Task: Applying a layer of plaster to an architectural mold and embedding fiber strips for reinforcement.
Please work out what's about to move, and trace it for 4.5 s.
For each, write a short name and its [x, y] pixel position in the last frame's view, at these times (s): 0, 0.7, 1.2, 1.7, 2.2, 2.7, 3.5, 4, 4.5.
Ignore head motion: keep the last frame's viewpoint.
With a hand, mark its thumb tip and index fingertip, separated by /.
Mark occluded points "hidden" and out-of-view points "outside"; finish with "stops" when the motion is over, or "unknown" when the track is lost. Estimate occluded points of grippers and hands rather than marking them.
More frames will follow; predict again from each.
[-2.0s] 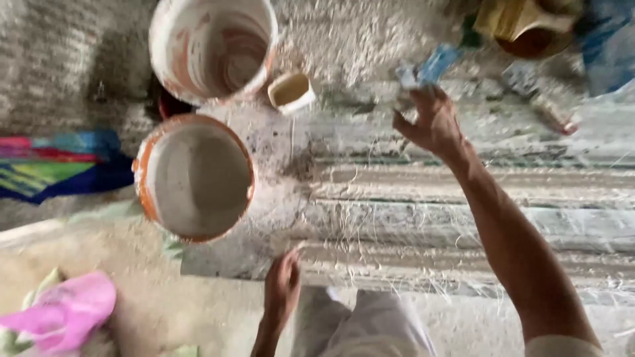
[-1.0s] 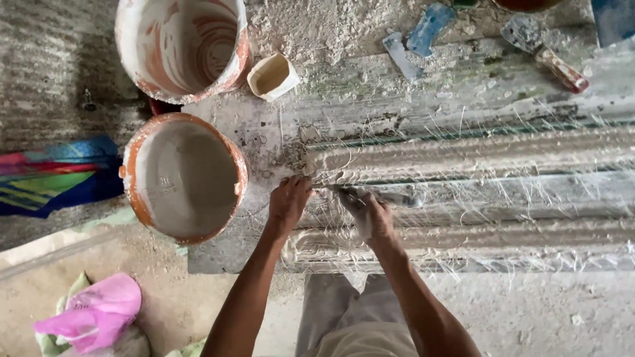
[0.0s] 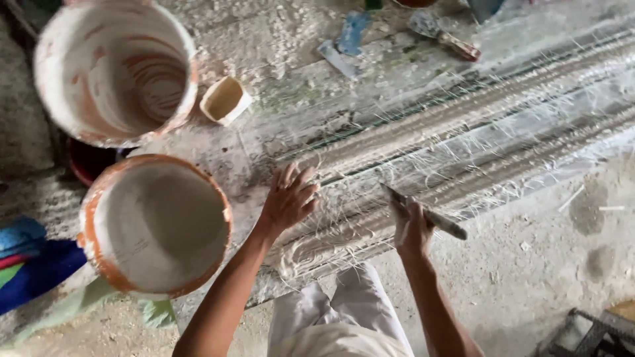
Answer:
plaster-coated metal scraper with pale handle: [425, 213] [374, 184] [432, 163] [570, 108] outside outside outside outside outside
left hand: [316, 199]/[313, 186] [306, 183]/[300, 177] [354, 171]/[362, 152] [483, 123]/[491, 107] [618, 73]/outside outside outside outside outside
right hand: [409, 202]/[412, 211] [357, 175]/[362, 180] [420, 155]/[421, 160] [560, 97]/[559, 104] outside outside outside outside outside

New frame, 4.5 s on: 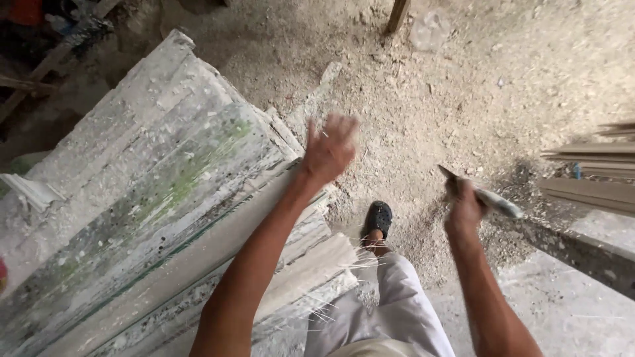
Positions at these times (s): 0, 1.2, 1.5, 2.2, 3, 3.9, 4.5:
plaster-coated metal scraper with pale handle: [480, 193] [346, 161] [345, 161] [375, 174] [253, 160] [275, 150] [173, 220]
left hand: [356, 146]/[359, 120] [299, 174]/[281, 166] [289, 187]/[278, 187] [321, 197]/[307, 176] [324, 190]/[311, 177] [252, 217]/[230, 214] outside
right hand: [458, 177]/[468, 185] [335, 158]/[331, 168] [333, 158]/[329, 168] [361, 163]/[363, 174] [256, 181]/[262, 172] [277, 167]/[281, 162] [180, 232]/[182, 225]

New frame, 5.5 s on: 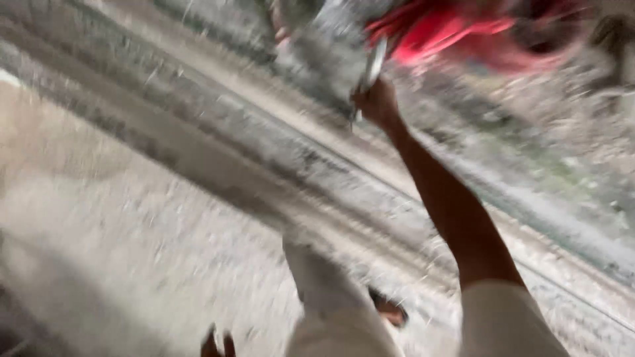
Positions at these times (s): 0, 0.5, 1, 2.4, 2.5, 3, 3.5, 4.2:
plaster-coated metal scraper with pale handle: [370, 79] outside outside [12, 79] [9, 81] outside [13, 122] [15, 99]
right hand: [357, 104]/[363, 105] [188, 7]/[195, 7] outside [9, 61]/[23, 73] [9, 62]/[20, 73] [0, 51]/[5, 63] [29, 103]/[25, 115] [21, 76]/[24, 93]

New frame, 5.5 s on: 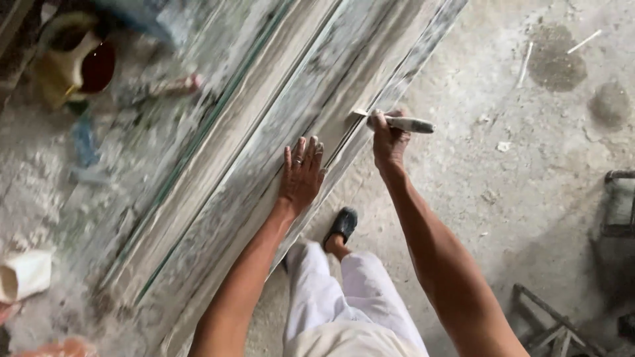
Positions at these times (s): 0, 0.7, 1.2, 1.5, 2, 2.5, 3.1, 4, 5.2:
plaster-coated metal scraper with pale handle: [393, 122] outside outside outside outside outside outside outside outside
left hand: [327, 169]/[322, 144] outside outside outside outside outside outside outside outside
right hand: [378, 109]/[381, 118] outside outside outside outside outside outside outside outside

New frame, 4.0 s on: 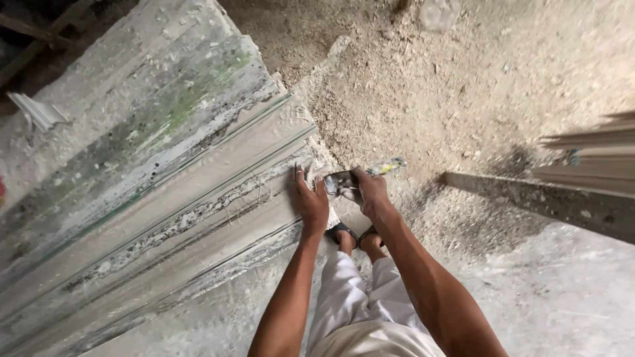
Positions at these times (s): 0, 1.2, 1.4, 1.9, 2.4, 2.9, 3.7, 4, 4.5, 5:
plaster-coated metal scraper with pale handle: [365, 175] [400, 130] [368, 111] [293, 150] [228, 186] [250, 176] [160, 214] [214, 197] [188, 213] [119, 260]
left hand: [319, 178]/[301, 167] [343, 182]/[329, 167] [330, 183]/[320, 172] [261, 218]/[244, 221] [307, 211]/[294, 203] [260, 223]/[244, 226] [255, 226]/[236, 222] [230, 239]/[222, 236] [220, 265]/[209, 262] [195, 281]/[180, 275]
right hand: [353, 169]/[352, 178] [386, 135]/[391, 145] [354, 129]/[360, 122] [297, 168]/[306, 161] [234, 205]/[239, 195] [263, 187]/[264, 184] [183, 222]/[184, 222] [236, 204]/[236, 200] [208, 223]/[219, 219] [135, 268]/[142, 259]

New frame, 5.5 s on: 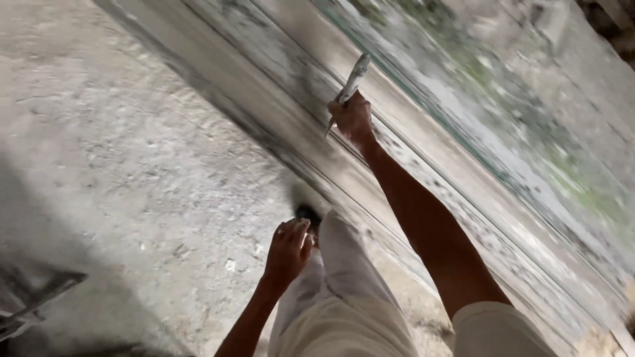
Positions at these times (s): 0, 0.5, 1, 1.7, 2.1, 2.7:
plaster-coated metal scraper with pale handle: [346, 95] outside outside outside outside outside
left hand: [312, 234]/[310, 221] [201, 114]/[197, 100] outside outside outside outside
right hand: [331, 105]/[336, 104] outside outside outside outside outside

